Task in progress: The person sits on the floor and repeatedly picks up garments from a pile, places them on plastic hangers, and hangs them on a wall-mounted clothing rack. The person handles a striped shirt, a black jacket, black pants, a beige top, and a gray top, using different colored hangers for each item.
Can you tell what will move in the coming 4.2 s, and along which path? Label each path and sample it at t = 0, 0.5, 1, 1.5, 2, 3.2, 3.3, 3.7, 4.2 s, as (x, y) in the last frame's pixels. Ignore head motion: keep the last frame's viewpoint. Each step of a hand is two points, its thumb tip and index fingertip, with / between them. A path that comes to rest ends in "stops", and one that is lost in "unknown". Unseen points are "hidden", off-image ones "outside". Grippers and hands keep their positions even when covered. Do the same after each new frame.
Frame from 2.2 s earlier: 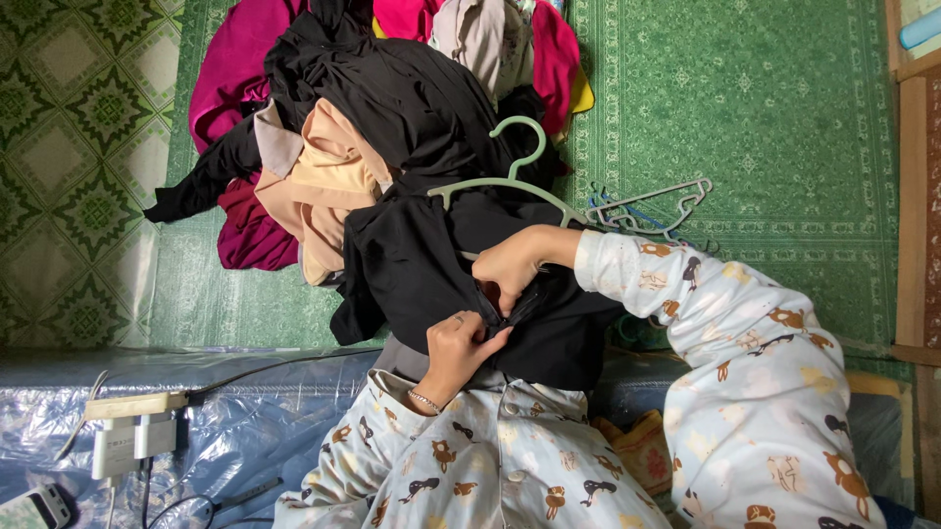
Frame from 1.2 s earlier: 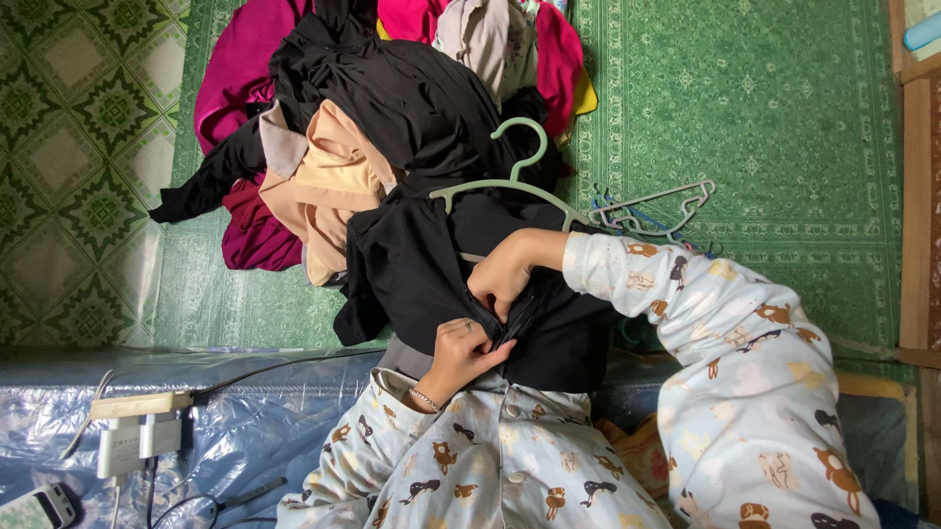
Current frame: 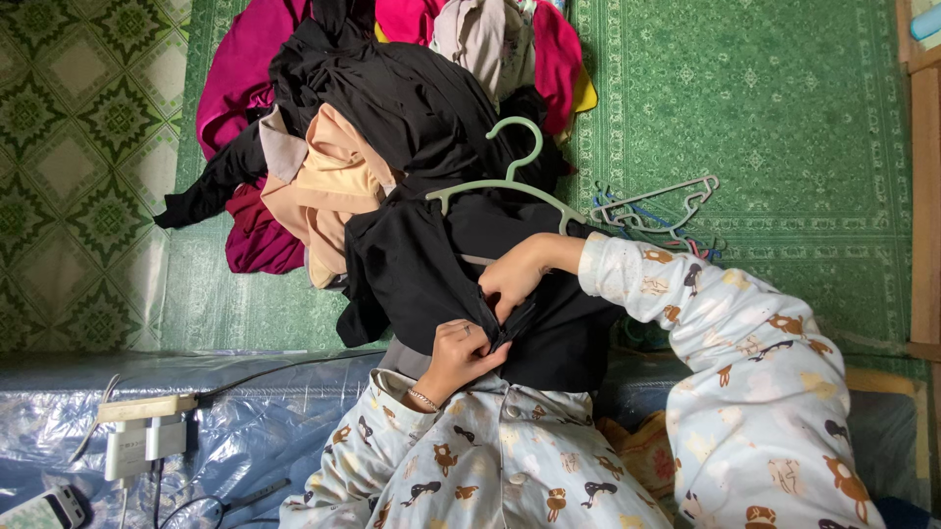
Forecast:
black zip-front garment: (451, 294) (452, 296) (453, 298) (455, 300) (455, 302) (472, 286) (481, 287) (487, 284) (578, 27)
pale green plastic hanger: (509, 182) (509, 182) (509, 182) (509, 182) (509, 182) (487, 184) (497, 179) (509, 164) outside
left hand: (507, 343)/(476, 354) (501, 346)/(472, 358) (497, 349)/(470, 360) (497, 346)/(473, 360) (499, 346)/(474, 359) (487, 330)/(475, 332) (461, 303)/(454, 306) (449, 242)/(420, 191) (516, 32)/outside
right hand: (504, 327)/(507, 321) (499, 305)/(495, 304) (499, 306)/(502, 302) (495, 306)/(488, 298) (515, 303)/(501, 290) (512, 219)/(504, 203) (519, 180)/(525, 168) (517, 182)/(521, 170) outside

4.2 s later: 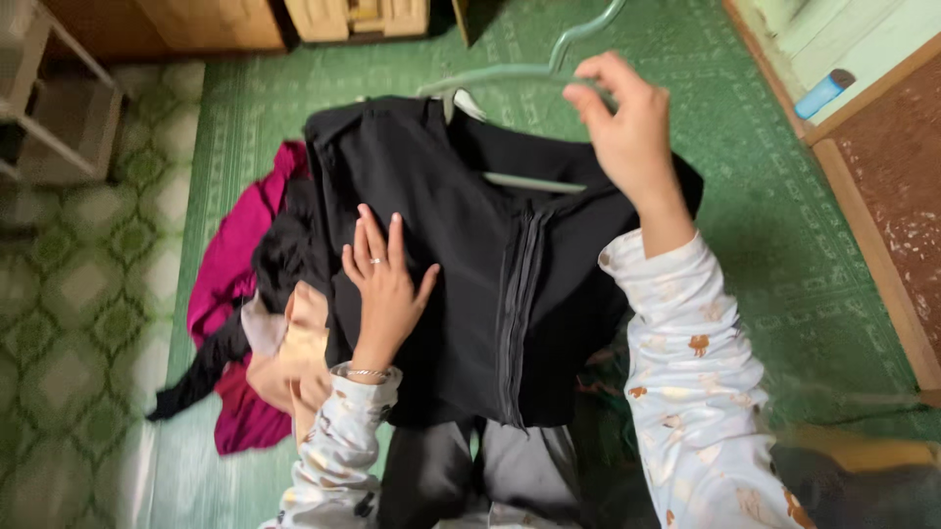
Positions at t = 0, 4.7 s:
left hand: (436, 268)/(392, 217) outside

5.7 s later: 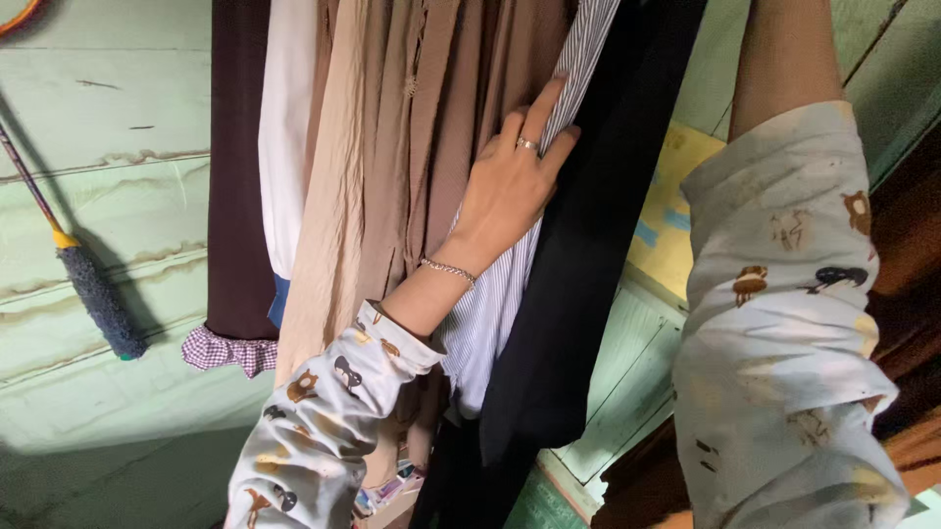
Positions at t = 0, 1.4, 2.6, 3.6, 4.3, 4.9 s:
black zip-front garment: (585, 242) outside stops
left hand: (540, 173)/(568, 132) outside unknown
right hand: (603, 18)/outside outside/(311, 474) unknown

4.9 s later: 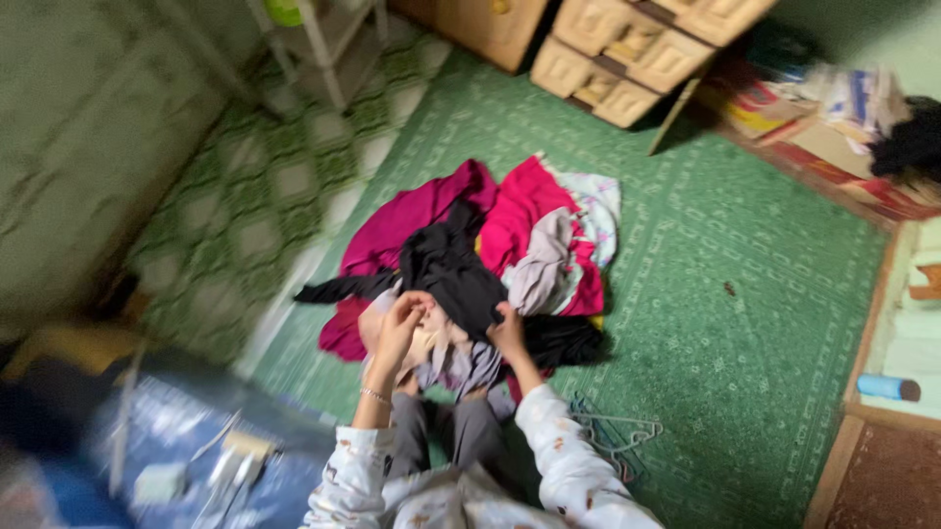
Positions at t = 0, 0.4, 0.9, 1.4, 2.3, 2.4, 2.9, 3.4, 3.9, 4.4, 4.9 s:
black long-sleeved top: (453, 276) (455, 308) (461, 342) (454, 415) (459, 453) (464, 460) (506, 523) (512, 496) (519, 478) (563, 509) (570, 498)
left hand: (424, 307)/(431, 301) (443, 313)/(448, 310) (427, 365)/(433, 362) (427, 358)/(437, 358) (457, 440)/(457, 425) (441, 434)/(441, 424) (492, 488)/(501, 475) (523, 463)/(530, 471) (530, 453)/(538, 451) (570, 486)/(582, 487) (568, 480)/(581, 477)
right hand: (484, 311)/(495, 287) (467, 333)/(494, 298) (483, 339)/(489, 342) (510, 471)/(516, 460) (550, 519)/(548, 514) outside/(553, 528) outside (531, 504)/(549, 495) outside/(532, 517) outside outside

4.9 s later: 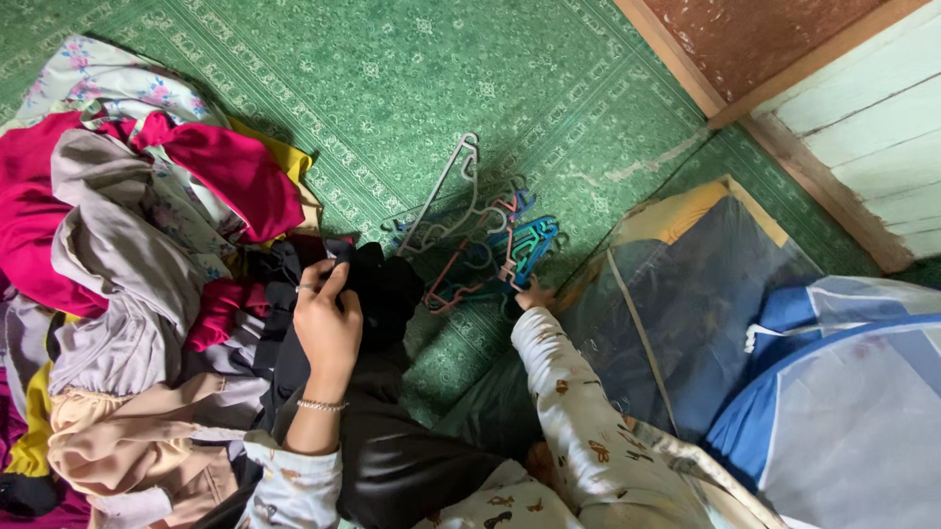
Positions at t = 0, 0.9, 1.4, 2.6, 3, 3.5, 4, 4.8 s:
black long-sleeved top: (379, 297) (377, 300) (364, 336) (295, 401) (337, 383) (303, 469) (268, 513) (110, 513)
blue plastic hanger: (512, 250) (521, 239) (507, 286) (280, 324) (302, 317) (280, 360) (272, 339) outside
pink plastic hanger: (473, 264) (478, 281) (485, 330) outside stops
left hand: (344, 290)/(346, 264) (327, 295)/(328, 269) (317, 322)/(323, 286) (229, 398)/(216, 387) (241, 417)/(233, 403) (230, 443)/(206, 434) outside outside
right hand: (504, 283)/(517, 254) (509, 283)/(505, 280) (531, 242)/(526, 235) (331, 377)/(341, 357) (440, 290)/(421, 258) (319, 404)/(297, 382) (315, 354)/(299, 358) (137, 303)/(56, 246)

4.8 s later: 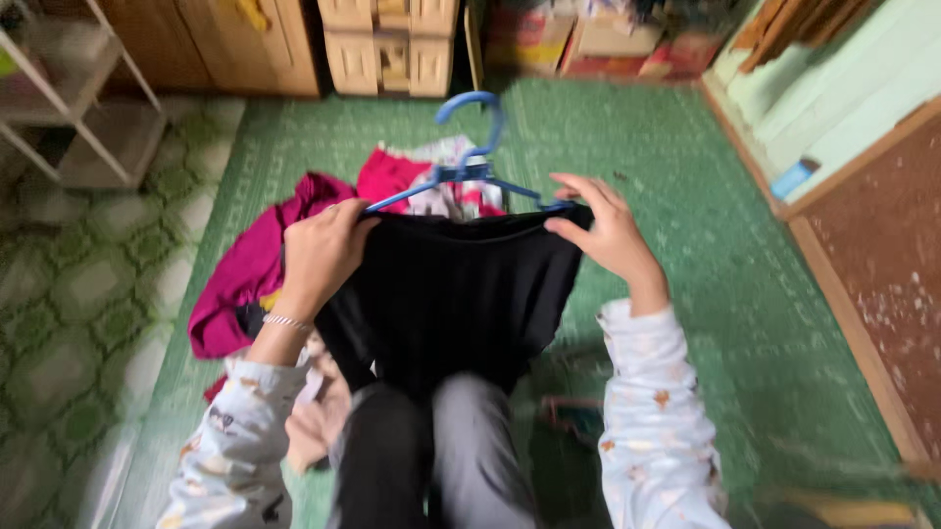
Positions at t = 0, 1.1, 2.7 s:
black long-sleeved top: (448, 294) outside outside
blue plastic hanger: (463, 175) outside hidden
left hand: (377, 218)/(363, 206) outside outside
right hand: (553, 221)/(562, 184) outside unknown

